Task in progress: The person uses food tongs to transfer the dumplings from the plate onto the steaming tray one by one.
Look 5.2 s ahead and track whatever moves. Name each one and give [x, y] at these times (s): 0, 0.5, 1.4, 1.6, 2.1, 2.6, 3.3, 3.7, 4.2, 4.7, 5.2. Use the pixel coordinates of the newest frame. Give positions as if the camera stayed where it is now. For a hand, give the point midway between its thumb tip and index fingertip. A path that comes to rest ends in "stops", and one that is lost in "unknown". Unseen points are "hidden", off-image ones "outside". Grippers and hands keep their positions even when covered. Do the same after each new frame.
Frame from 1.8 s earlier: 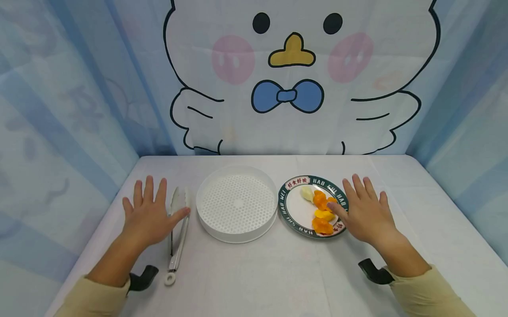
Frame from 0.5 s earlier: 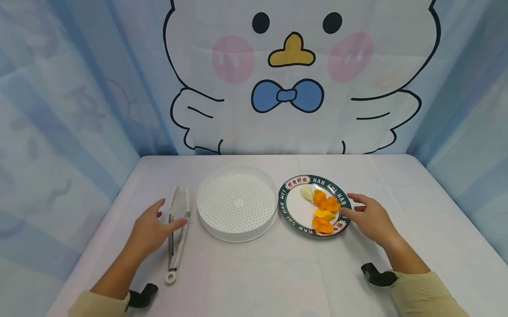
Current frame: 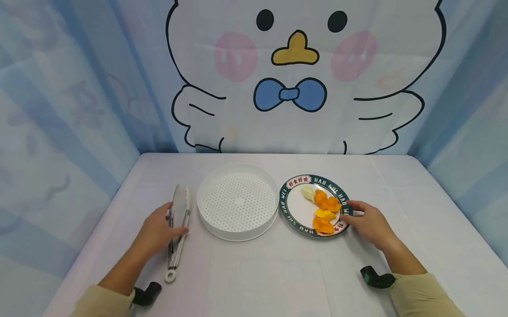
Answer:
metal food tongs with white tips: [179, 231] [170, 225] [163, 213] [164, 208] [177, 201] [208, 200] [237, 198] [255, 200] [272, 207] [283, 217] [284, 217]
left hand: [182, 215] [173, 215] [165, 215] [164, 210] [179, 200] [207, 200] [238, 198] [256, 200] [272, 208] [282, 217] [284, 216]

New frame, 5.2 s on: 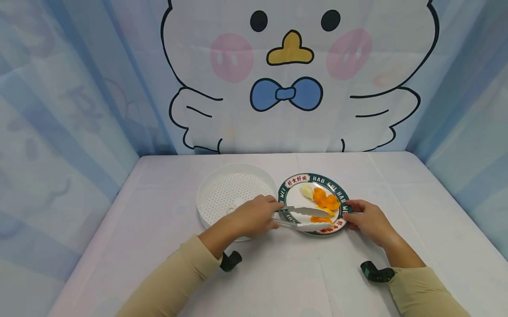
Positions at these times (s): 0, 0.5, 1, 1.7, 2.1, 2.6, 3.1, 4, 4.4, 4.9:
metal food tongs with white tips: [283, 216] [273, 213] [276, 210] [271, 209] [270, 207] [270, 201] [270, 202] [269, 203] [269, 203] [265, 200]
orange dumpling: [321, 222] [313, 220] [313, 219] [308, 216] [306, 213] [306, 212] [306, 212] [305, 210] [305, 211] [304, 206]
left hand: [283, 215] [274, 213] [276, 210] [273, 209] [272, 208] [271, 201] [270, 203] [270, 203] [270, 204] [265, 201]

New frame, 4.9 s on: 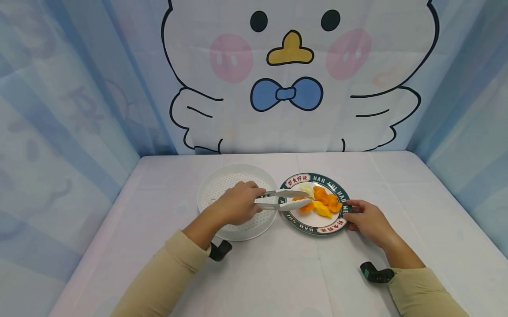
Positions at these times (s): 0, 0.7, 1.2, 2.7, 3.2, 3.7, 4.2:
metal food tongs with white tips: [266, 200] [225, 189] [204, 189] [228, 185] [259, 196] [277, 201] [282, 202]
orange dumpling: [304, 206] [271, 185] [246, 182] [242, 181] stops
left hand: [266, 201] [229, 189] [208, 188] [233, 185] [262, 196] [280, 201] [284, 203]

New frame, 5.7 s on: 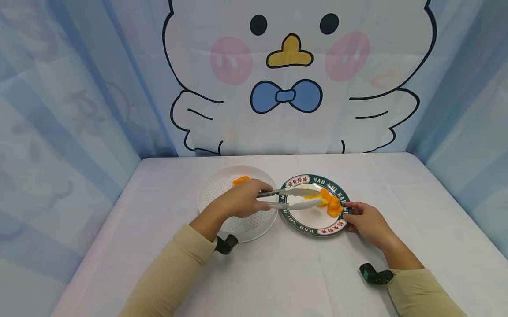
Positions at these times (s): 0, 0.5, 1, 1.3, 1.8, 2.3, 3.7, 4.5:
metal food tongs with white tips: [272, 199] [240, 184] [222, 183] [220, 186] [216, 189] [220, 188] [268, 185] [270, 191]
yellow dumpling: [316, 198] [287, 177] [269, 173] [264, 177] [266, 201] stops
left hand: [273, 199] [244, 185] [226, 183] [224, 186] [220, 189] [223, 189] [269, 185] [272, 191]

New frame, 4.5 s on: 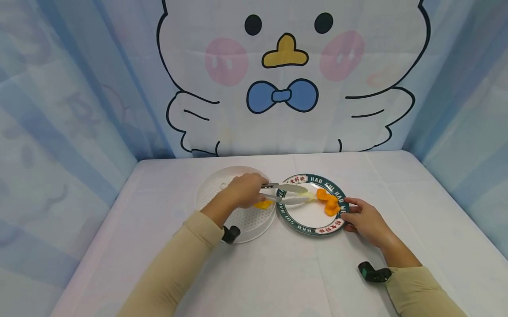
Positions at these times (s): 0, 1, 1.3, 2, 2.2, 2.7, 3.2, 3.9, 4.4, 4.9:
metal food tongs with white tips: [268, 191] [268, 195] [262, 191] [221, 184] [214, 186] [210, 188] [212, 187] [236, 185] [262, 185] [273, 183]
pale white dumpling: [308, 195] [312, 199] [308, 191] [269, 177] [263, 178] [256, 181] [253, 185] [253, 185] [253, 185] hidden
left hand: [269, 191] [268, 195] [262, 192] [225, 184] [218, 186] [214, 188] [215, 187] [240, 185] [263, 186] [274, 184]

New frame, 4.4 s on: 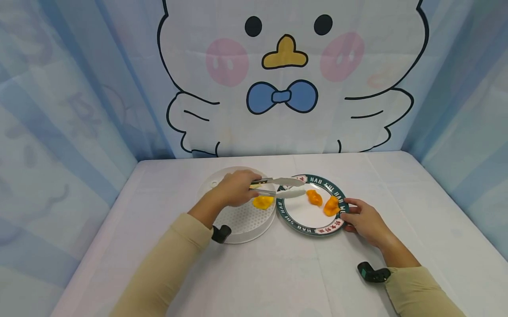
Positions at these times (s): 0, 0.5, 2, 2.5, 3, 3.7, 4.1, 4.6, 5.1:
metal food tongs with white tips: [262, 186] [273, 184] [271, 198] [268, 194] [235, 183] [212, 190] [211, 191] [218, 186] [244, 190]
orange dumpling: [314, 198] [314, 198] [315, 208] [316, 201] [287, 182] [259, 188] [258, 191] stops
left hand: [263, 186] [274, 184] [271, 198] [269, 195] [239, 183] [214, 188] [215, 191] [221, 187] [247, 190]

